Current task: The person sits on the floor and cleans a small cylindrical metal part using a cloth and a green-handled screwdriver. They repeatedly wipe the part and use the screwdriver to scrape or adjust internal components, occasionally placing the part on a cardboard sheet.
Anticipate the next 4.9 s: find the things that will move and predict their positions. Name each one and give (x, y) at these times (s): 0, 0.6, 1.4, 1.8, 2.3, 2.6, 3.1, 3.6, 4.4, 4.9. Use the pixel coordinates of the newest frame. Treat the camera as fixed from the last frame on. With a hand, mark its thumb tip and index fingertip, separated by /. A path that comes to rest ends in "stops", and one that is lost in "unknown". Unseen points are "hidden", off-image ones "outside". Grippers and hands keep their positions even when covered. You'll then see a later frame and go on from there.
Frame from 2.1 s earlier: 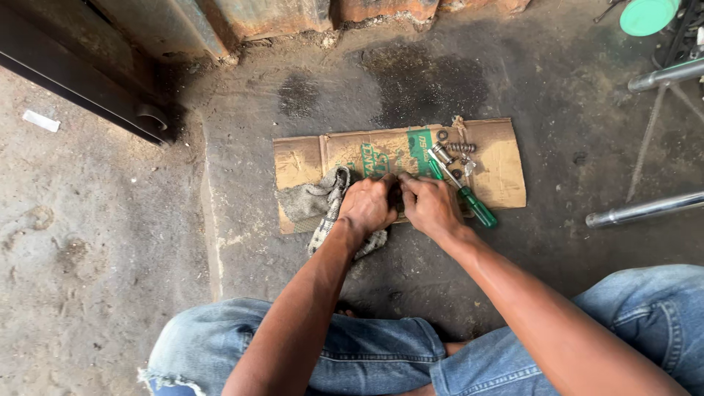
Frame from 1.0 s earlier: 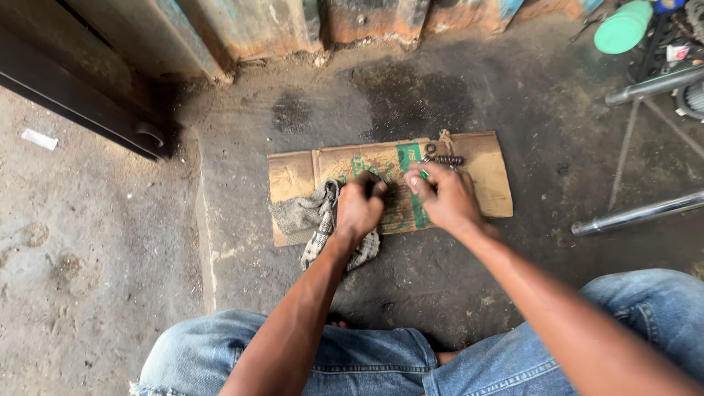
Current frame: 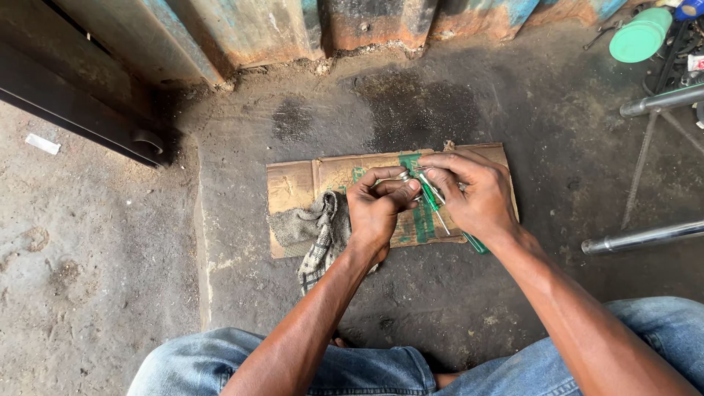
small cylindrical metal piston: (407, 181) (405, 184) (410, 182) (407, 176) (417, 183) (415, 185) (418, 182) (417, 189) stops
small piece of red sandpaper: hidden hidden hidden hidden hidden hidden (439, 166) (427, 193) stops
left hand: (414, 185)/(406, 171) (407, 188)/(404, 177) (408, 188)/(408, 176) (409, 186)/(406, 175) (420, 189)/(415, 176) (421, 187)/(416, 178) (428, 186)/(417, 178) (423, 190)/(417, 191) (425, 197)/(422, 193) (421, 191)/(420, 185)
right hand: (427, 171)/(424, 159) (413, 183)/(410, 175) (418, 180)/(416, 173) (414, 189)/(412, 183) (432, 169)/(421, 164) (454, 177)/(426, 174) (441, 154)/(438, 149) (428, 172)/(433, 183) (430, 163)/(429, 174) (430, 162)/(430, 172)

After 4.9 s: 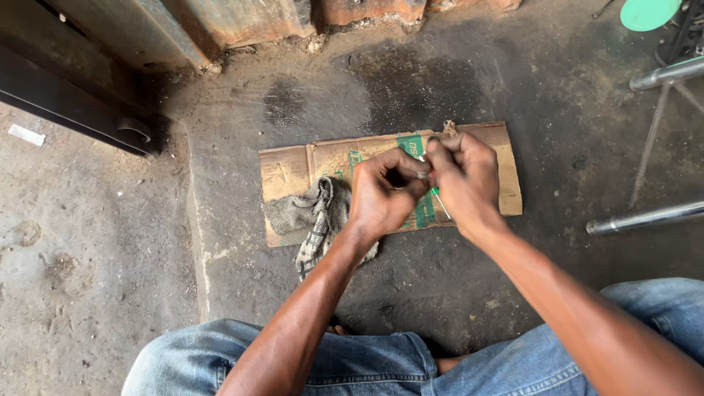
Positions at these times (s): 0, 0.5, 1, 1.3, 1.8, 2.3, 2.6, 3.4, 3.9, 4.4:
small cylindrical metal piston: (421, 175) (414, 168) (417, 171) (421, 172) (410, 162) (415, 175) stops
small piece of red sandpaper: (432, 178) (426, 172) (428, 175) (431, 172) (429, 146) (422, 165) (418, 175) (424, 161) (418, 173) (421, 176)
left hand: (422, 179)/(421, 173) (418, 172)/(419, 164) (424, 175)/(424, 167) (415, 179)/(426, 170) (419, 172)/(408, 156) (406, 183)/(419, 170) (408, 170)/(413, 165) (415, 174)/(413, 158) (400, 177)/(410, 169) (400, 179)/(411, 176)
right hand: (432, 148)/(431, 159) (428, 145)/(429, 157) (431, 150)/(432, 161) (434, 148)/(434, 159) (438, 141)/(430, 134) (429, 155)/(424, 151) (422, 164)/(421, 159) (434, 155)/(431, 154) (425, 165)/(422, 166) (428, 164)/(425, 160)

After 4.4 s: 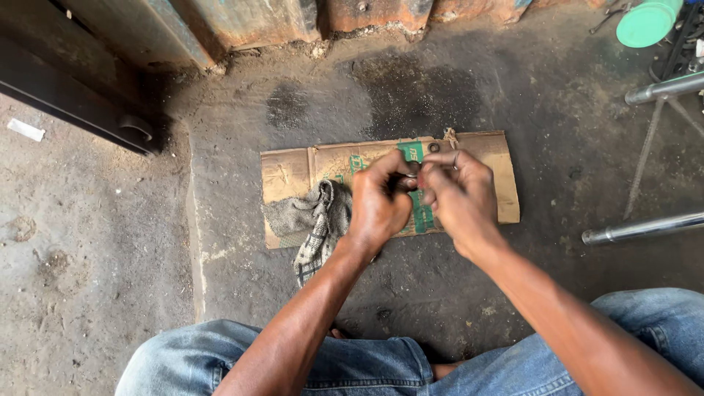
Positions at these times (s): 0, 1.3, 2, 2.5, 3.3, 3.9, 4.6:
small cylindrical metal piston: (411, 178) (393, 160) (413, 167) (415, 174) stops
small piece of red sandpaper: (420, 180) (455, 145) (423, 170) (424, 177) (420, 182) stops
left hand: (399, 182)/(410, 180) (386, 159)/(385, 145) (421, 173)/(413, 162) (411, 178)/(419, 172) (402, 179)/(409, 178) stops
right hand: (427, 169)/(424, 164) (461, 142)/(445, 137) (428, 155)/(424, 162) (429, 165)/(430, 166) (429, 176)/(429, 170) (430, 164)/(427, 160) (426, 170)/(425, 169)

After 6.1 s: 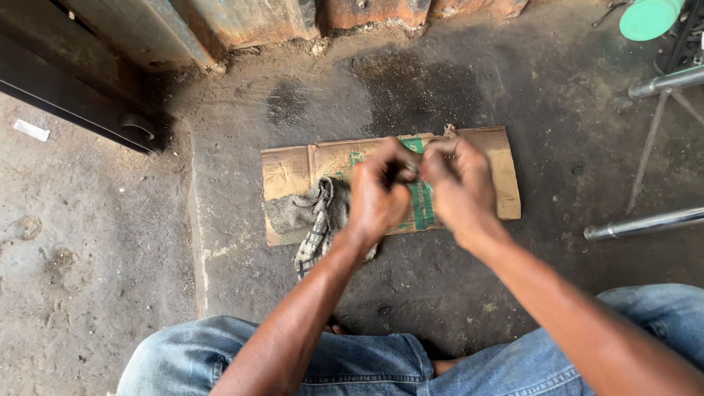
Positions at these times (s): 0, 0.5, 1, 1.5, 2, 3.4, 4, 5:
small cylindrical metal piston: (409, 174) (412, 164) (415, 172) (406, 165) (408, 168) (410, 160) (407, 158) (405, 162)
small piece of red sandpaper: hidden (420, 169) (423, 173) hidden hidden hidden (414, 154) hidden
left hand: (398, 176)/(413, 168) (412, 166)/(418, 155) (411, 172)/(417, 158) (398, 161)/(404, 146) (403, 169)/(405, 151) (413, 166)/(410, 146) (413, 170)/(407, 147) (416, 168)/(405, 158)
right hand: (430, 157)/(426, 157) (427, 152)/(425, 154) (428, 155)/(426, 161) (425, 139)/(425, 145) (413, 166)/(404, 162) (417, 162)/(416, 152) (410, 171)/(412, 163) (414, 177)/(414, 171)

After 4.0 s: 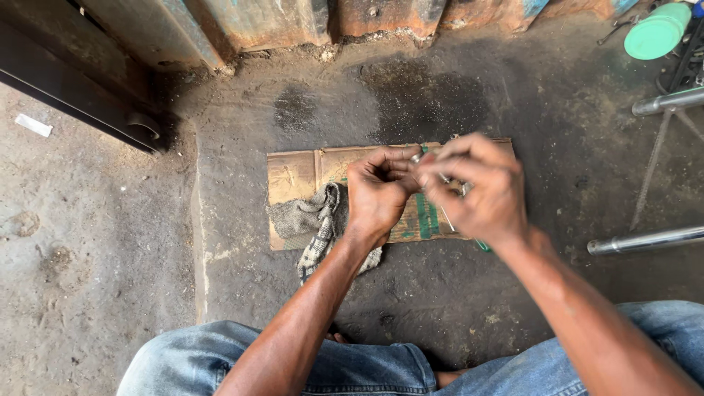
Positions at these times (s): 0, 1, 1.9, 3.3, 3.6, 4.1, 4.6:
right hand: (423, 177)/(426, 169) (427, 183)/(428, 177) (426, 188)/(422, 177) (445, 167)/(445, 156) (443, 166)/(444, 155) (430, 171)/(430, 159) (464, 142)/(462, 134)

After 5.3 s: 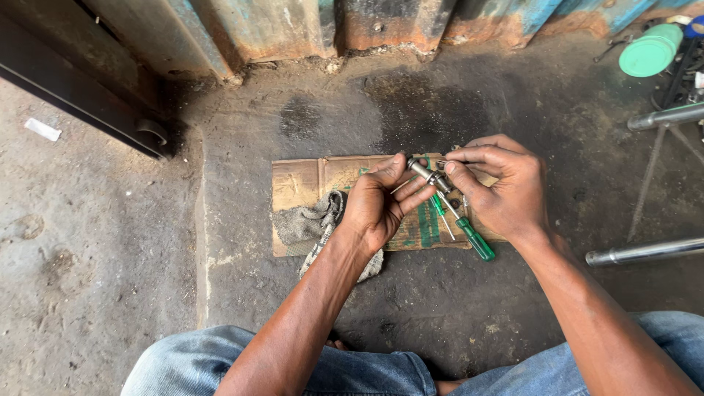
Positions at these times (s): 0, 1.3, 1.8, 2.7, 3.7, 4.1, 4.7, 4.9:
small cylindrical metal piston: (427, 174) (428, 180) (423, 179) (418, 184) (409, 180) (427, 183) stops
small piece of red sandpaper: hidden hidden (427, 176) hidden (422, 226) stops
small green-handled screwdriver: (441, 211) (441, 211) (441, 211) (441, 211) (474, 152) (468, 153) (463, 167) (464, 168)
left hand: (398, 159)/(410, 159) (406, 168)/(418, 166) (412, 175)/(419, 173) (401, 170)/(409, 166) (395, 169)/(408, 167) (404, 172)/(411, 171) stops
right hand: (452, 166)/(452, 156) (446, 171)/(445, 160) (427, 190)/(427, 179) (445, 172)/(442, 165) (457, 161)/(454, 153) (447, 158)/(454, 148) (440, 169)/(448, 163) (443, 169)/(453, 161)

